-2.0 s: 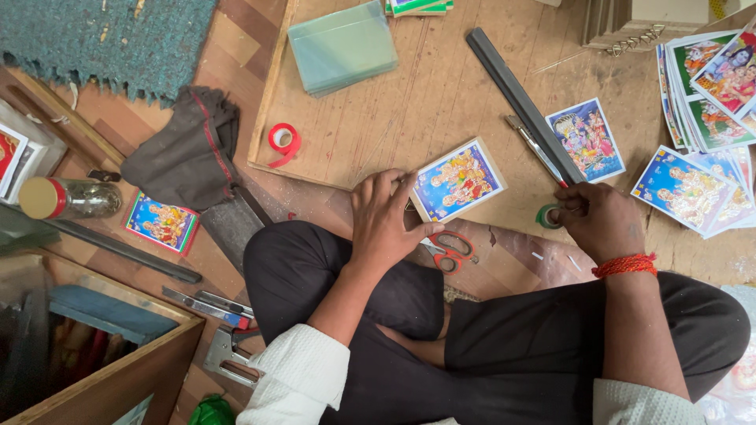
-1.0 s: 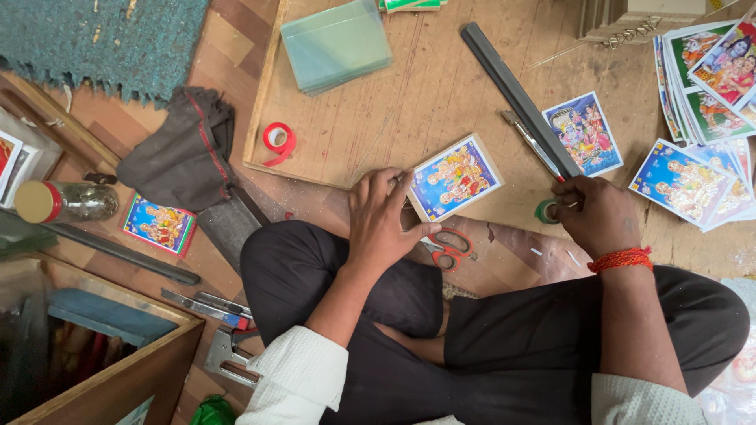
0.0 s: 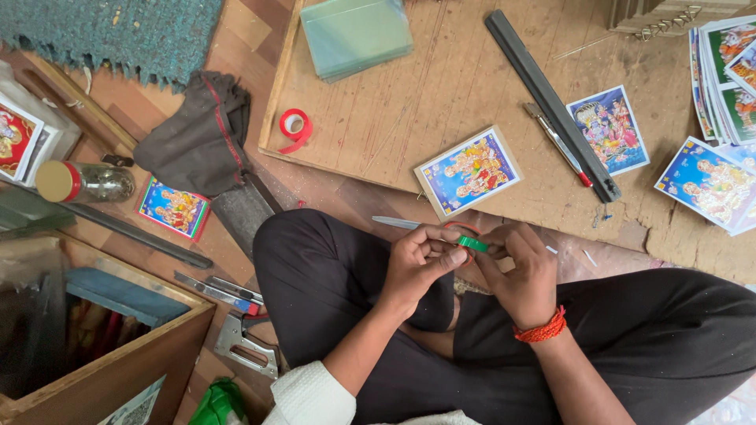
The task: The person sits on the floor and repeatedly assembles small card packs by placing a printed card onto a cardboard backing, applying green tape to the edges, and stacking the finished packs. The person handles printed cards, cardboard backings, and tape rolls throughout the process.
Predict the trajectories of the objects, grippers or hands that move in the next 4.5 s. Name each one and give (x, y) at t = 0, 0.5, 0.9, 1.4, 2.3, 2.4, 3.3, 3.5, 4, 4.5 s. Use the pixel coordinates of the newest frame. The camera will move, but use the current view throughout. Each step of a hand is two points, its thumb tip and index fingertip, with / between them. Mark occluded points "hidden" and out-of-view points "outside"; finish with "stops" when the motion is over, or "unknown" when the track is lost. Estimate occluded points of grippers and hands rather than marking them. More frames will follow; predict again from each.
left hand: (460, 255)/(456, 237) (448, 244)/(448, 241) (418, 179)/(412, 177) (415, 174)/(411, 172) (420, 165)/(414, 163) (422, 166)/(407, 145) (407, 163)/(405, 134) (379, 152)/(374, 145) (427, 238)/(429, 233) (429, 235)/(434, 230)
right hand: (476, 250)/(486, 241) (473, 253)/(480, 245) (454, 255)/(456, 248) (452, 250)/(449, 230) (460, 238)/(454, 218) (462, 238)/(454, 217) (464, 247)/(460, 215) (460, 246)/(479, 197) (459, 249)/(483, 192) (461, 257)/(482, 192)

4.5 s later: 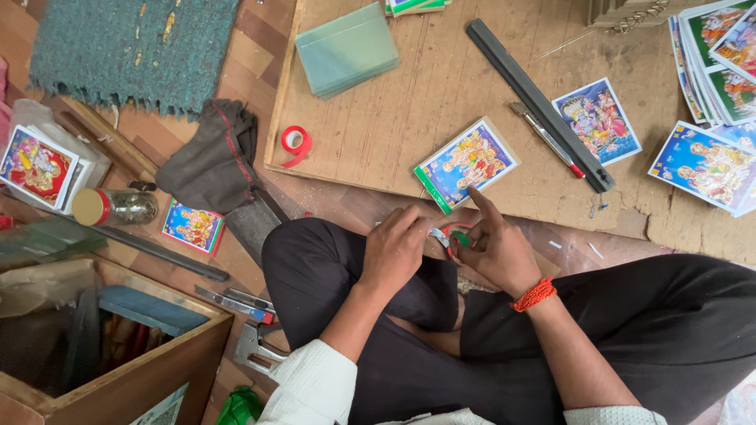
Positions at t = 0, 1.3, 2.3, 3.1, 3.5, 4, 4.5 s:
blue deity card pack with cardboard backing: (467, 164) (499, 165) (493, 166) (493, 165) (495, 163) (488, 163) (487, 164)
green tape roll: (459, 241) (444, 268) (514, 230) hidden hidden (486, 225) (486, 225)
left hand: (424, 232)/(428, 226) (468, 198)/(494, 170) (460, 208)/(451, 211) (454, 193)/(447, 198) (449, 185)/(442, 187) (459, 214)/(446, 187) (456, 206)/(433, 163)
right hand: (458, 251)/(474, 187) (451, 268)/(458, 208) (515, 245)/(513, 234) (521, 232)/(509, 221) (506, 237)/(496, 222) (517, 182)/(524, 133) (461, 218)/(478, 166)

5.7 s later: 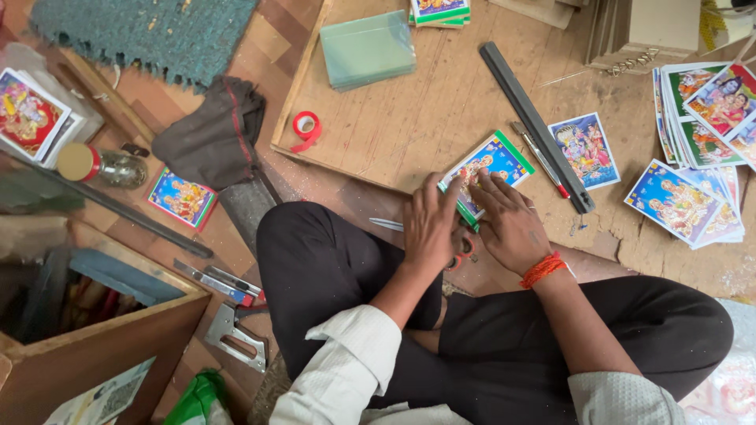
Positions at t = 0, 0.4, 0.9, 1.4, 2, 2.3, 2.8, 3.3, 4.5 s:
blue deity card pack with cardboard backing: (486, 176) (486, 173) (486, 173) (486, 173) (483, 171) (482, 172) (487, 171) (471, 135) outside
green tape roll: (476, 227) (476, 227) (466, 218) (464, 224) (478, 234) (474, 244) (540, 225) (541, 217) (538, 216)
plain cardboard backing: (664, 22) (664, 22) (664, 22) (664, 22) (664, 22) (664, 22) (664, 22) (664, 22) (650, 1)
left hand: (460, 224)/(461, 168) (377, 174)/(375, 163) (435, 231)/(438, 219) (435, 247)/(448, 231) (437, 243)/(449, 230) (437, 236)/(443, 227) (472, 204)/(445, 160) (442, 142)/(440, 135) (603, 24)/(595, 25)
right hand: (485, 224)/(472, 185) (472, 248)/(501, 207) (456, 235)/(489, 192) (464, 227)/(486, 192) (470, 233)/(486, 192) (469, 247)/(492, 191) (540, 228)/(557, 219) (545, 219)/(557, 208) (580, 198)/(585, 184)

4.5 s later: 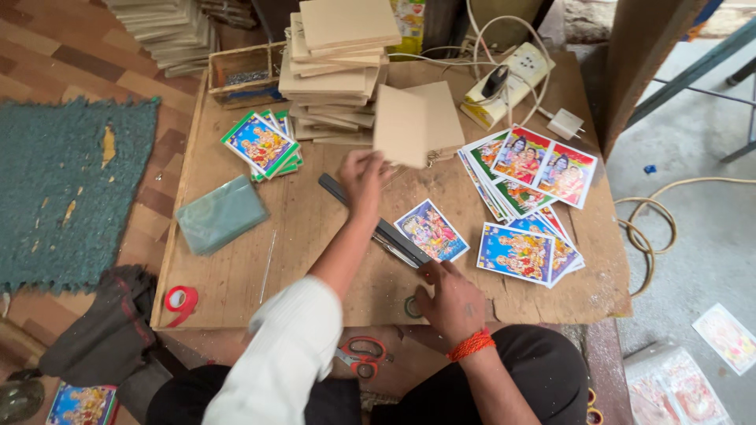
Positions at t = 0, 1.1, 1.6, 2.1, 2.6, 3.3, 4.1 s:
plain cardboard backing: (400, 126) (315, 297) (311, 298) (311, 298) (314, 294) (317, 297) (320, 298)
blue printed deity card: (516, 253) (489, 243) (428, 264) (323, 292) (321, 290) (324, 297) (321, 299)
left hand: (380, 149)/(377, 149) (299, 330)/(281, 306) (379, 311)/(368, 281) (280, 324)/(256, 296) (305, 330)/(287, 308) (309, 350)/(290, 316) (309, 349)/(288, 308)
right hand: (421, 289)/(422, 275) (496, 249)/(510, 239) (438, 276)/(444, 260) (333, 287)/(327, 242) (357, 283)/(363, 258) (355, 290)/(359, 267) (358, 305)/(347, 275)

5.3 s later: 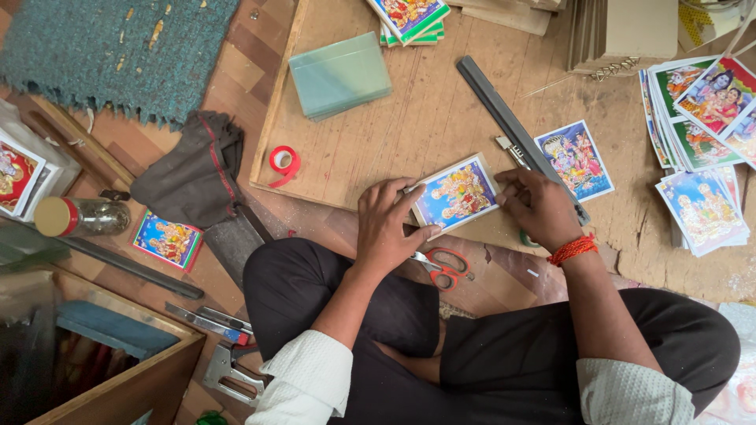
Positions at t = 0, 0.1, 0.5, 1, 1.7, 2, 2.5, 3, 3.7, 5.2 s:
green tape roll: (529, 237) (529, 237) (529, 237) (529, 237) (529, 237) (529, 237) (484, 255) (453, 267) (445, 273) (439, 264)
left hand: (434, 228)/(420, 188) (426, 219)/(415, 181) (420, 214)/(409, 177) (422, 213)/(411, 176) (420, 213)/(409, 175) (410, 205)/(402, 172) (456, 282)/(452, 257) (446, 279)/(446, 253) (402, 199)/(397, 199) (404, 195)/(392, 164)
right hand: (500, 197)/(501, 180) (502, 196)/(504, 181) (502, 197)/(504, 187) (501, 198)/(504, 189) (503, 199)/(505, 192) (548, 209)/(548, 199) (493, 258)/(495, 241) (456, 276)/(460, 264) (433, 274)/(437, 266) (433, 269)/(430, 248)

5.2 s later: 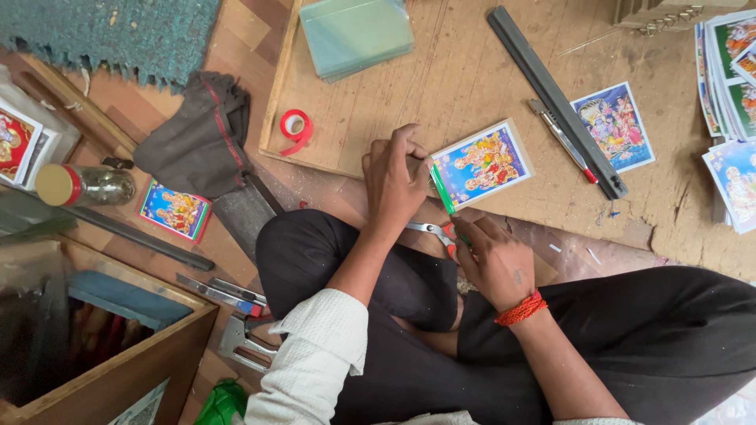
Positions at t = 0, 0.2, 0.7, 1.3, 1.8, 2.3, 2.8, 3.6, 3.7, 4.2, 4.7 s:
green tape roll: (464, 237) (464, 239) (470, 239) (476, 239) (468, 242) (463, 245) (462, 246) (518, 230) (503, 257) (486, 242) (501, 244)
plain cardboard backing: (481, 165) (480, 167) (482, 168) (479, 167) (479, 167) (479, 167) (478, 166) (479, 171) (484, 171) (504, 178) (504, 178)
blue printed deity card: (481, 165) (480, 167) (482, 168) (479, 167) (479, 167) (479, 167) (478, 166) (479, 169) (484, 171) (504, 178) (504, 178)
left hand: (428, 164)/(417, 129) (427, 158)/(420, 133) (456, 212)/(441, 156) (400, 142)/(395, 131) (425, 234)/(432, 224) (422, 235)/(449, 222) (429, 237)/(450, 222) (432, 200)/(436, 153) (436, 174)/(449, 124) (470, 190)/(476, 185) (470, 236)/(470, 235)
right hand: (458, 243)/(455, 220) (460, 246)/(454, 221) (463, 249)/(454, 221) (464, 243)/(484, 194) (461, 252)/(487, 191) (461, 253)/(486, 192) (463, 257)/(486, 192) (524, 231)/(526, 187) (509, 258)/(506, 214) (492, 256)/(492, 225) (506, 258)/(513, 242)

